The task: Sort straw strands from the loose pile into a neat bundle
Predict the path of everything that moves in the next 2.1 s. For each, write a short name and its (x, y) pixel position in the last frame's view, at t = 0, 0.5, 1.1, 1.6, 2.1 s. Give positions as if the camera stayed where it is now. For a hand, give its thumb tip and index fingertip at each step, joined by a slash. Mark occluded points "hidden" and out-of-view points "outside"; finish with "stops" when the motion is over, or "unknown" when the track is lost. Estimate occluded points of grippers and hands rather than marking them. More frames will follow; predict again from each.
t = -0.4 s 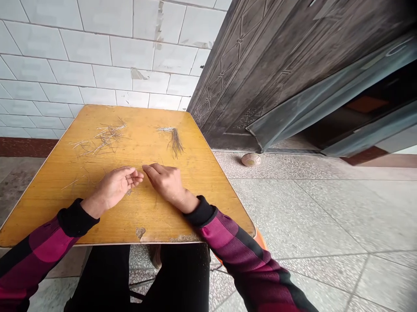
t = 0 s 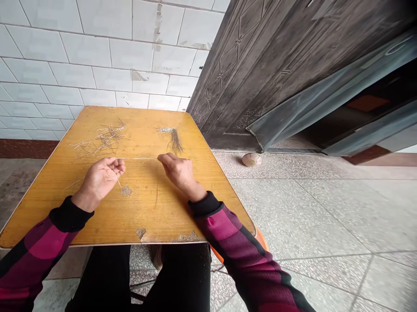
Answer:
thin bent straw strand: (138, 159) (140, 179) (142, 183) (144, 177) (149, 178)
left hand: (116, 161)/(113, 162) (117, 162)/(112, 165) (139, 180)/(134, 187) (136, 174)/(134, 181) (133, 168)/(132, 173)
right hand: (164, 161)/(158, 162) (168, 154)/(168, 160) (140, 186)/(144, 188) (143, 180)/(148, 183) (146, 174)/(149, 175)

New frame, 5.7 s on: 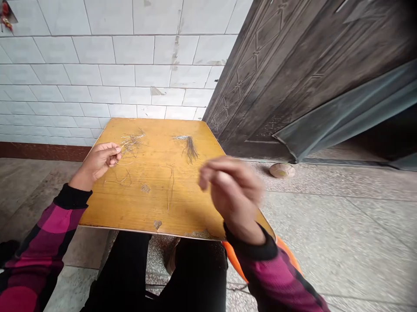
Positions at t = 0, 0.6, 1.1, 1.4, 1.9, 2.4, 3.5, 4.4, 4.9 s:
thin bent straw strand: (121, 156) (158, 174) (167, 170) (164, 173) (162, 167) (161, 161) (160, 170) (138, 166) (162, 192)
left hand: (122, 151)/(119, 153) (157, 169)/(153, 171) (166, 178)/(164, 179) (162, 175)/(162, 181) (153, 169)/(151, 171) (140, 161)/(138, 163) (149, 168)/(146, 170) (139, 163)/(135, 165) (159, 183)/(156, 188)
right hand: (199, 168)/(189, 165) (166, 181)/(158, 178) (171, 170)/(168, 169) (167, 172)/(165, 173) (175, 168)/(168, 169) (188, 161)/(183, 165) (175, 178)/(166, 173) (186, 185)/(183, 186) (158, 185)/(161, 185)

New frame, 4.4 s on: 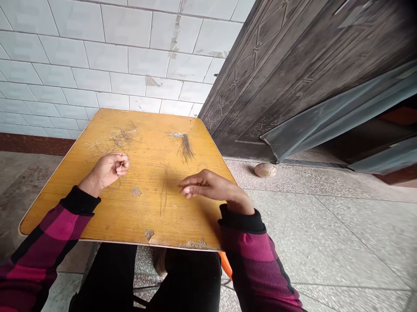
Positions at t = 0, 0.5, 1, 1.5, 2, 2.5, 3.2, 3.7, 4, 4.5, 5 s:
thin bent straw strand: (126, 166) (154, 197) (159, 196) (158, 193) (162, 187) (160, 184) stops
thin bent straw strand: hidden hidden hidden hidden hidden hidden (94, 170) (111, 171) (102, 176) (93, 169) (108, 147)
left hand: (128, 162)/(124, 164) (151, 186)/(147, 190) (144, 178)/(143, 183) (147, 175)/(146, 179) (143, 168)/(143, 170) (140, 169)/(142, 164) (86, 155)/(87, 154) (108, 180)/(107, 183) (95, 172)/(94, 176) (87, 174)/(87, 176) (107, 152)/(105, 148)
right hand: (181, 188)/(177, 189) (150, 188)/(153, 187) (155, 182)/(155, 178) (156, 180)/(157, 178) (164, 173)/(162, 174) (167, 168)/(164, 168) (175, 164)/(174, 165) stops

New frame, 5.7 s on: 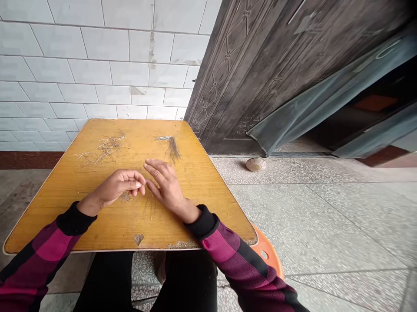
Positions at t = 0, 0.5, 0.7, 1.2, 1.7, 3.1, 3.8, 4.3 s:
thin bent straw strand: (141, 184) (143, 179) (142, 176) (144, 169) (136, 164) (143, 175) (142, 171) (140, 189)
left hand: (143, 185)/(144, 185) (144, 179)/(144, 190) (142, 176)/(140, 187) (131, 174)/(127, 181) (118, 165)/(113, 170) (133, 178)/(129, 186) (127, 169)/(123, 175) (140, 181)/(135, 190)
right hand: (147, 179)/(141, 165) (147, 180)/(141, 175) (149, 178)/(141, 174) (165, 164)/(159, 164) (176, 155)/(173, 157) (163, 171)/(158, 173) (172, 174)/(168, 176) (142, 189)/(143, 193)

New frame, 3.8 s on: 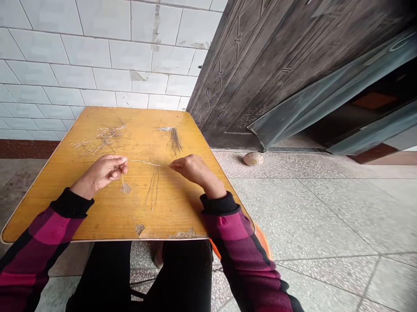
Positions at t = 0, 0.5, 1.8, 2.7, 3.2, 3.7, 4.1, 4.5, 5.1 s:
thin bent straw strand: (143, 162) (142, 180) (156, 168) (154, 177) (154, 177) hidden hidden hidden hidden
thin bent straw strand: hidden hidden hidden (104, 174) (104, 177) (156, 174) (159, 173) (157, 164) (162, 177)
left hand: (128, 160)/(123, 166) (142, 172)/(136, 181) (144, 161)/(142, 164) (89, 183)/(91, 185) (101, 179)/(102, 184) (150, 177)/(153, 183) (157, 174)/(157, 178) (143, 163)/(138, 162) (149, 170)/(152, 167)
right hand: (173, 166)/(169, 168) (143, 181)/(144, 184) (166, 155)/(169, 156) (164, 158)/(168, 158) (163, 158)/(167, 158) (156, 166)/(155, 171) (161, 165)/(161, 169) (166, 159)/(166, 164) (158, 164)/(162, 168)

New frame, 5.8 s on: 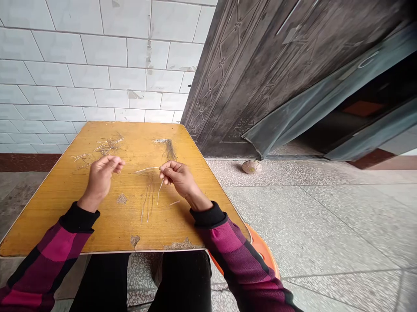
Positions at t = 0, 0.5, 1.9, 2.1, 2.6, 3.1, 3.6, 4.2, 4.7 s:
thin bent straw strand: (162, 180) (147, 187) (143, 171) (144, 165) (141, 188) (140, 185) (131, 176) stops
left hand: (122, 160)/(124, 164) (148, 189)/(144, 196) (126, 175)/(123, 178) (118, 171)/(115, 174) (132, 185)/(127, 191) (136, 187)/(131, 192) (131, 176)/(127, 183) (131, 173)/(130, 177) (127, 174)/(128, 176)
right hand: (158, 169)/(161, 173) (146, 190)/(144, 186) (168, 164)/(164, 167) (175, 161)/(172, 164) (148, 189)/(147, 186) (148, 186)/(145, 186) (144, 200)/(139, 198) (133, 211)/(130, 209) (134, 204)/(135, 201)

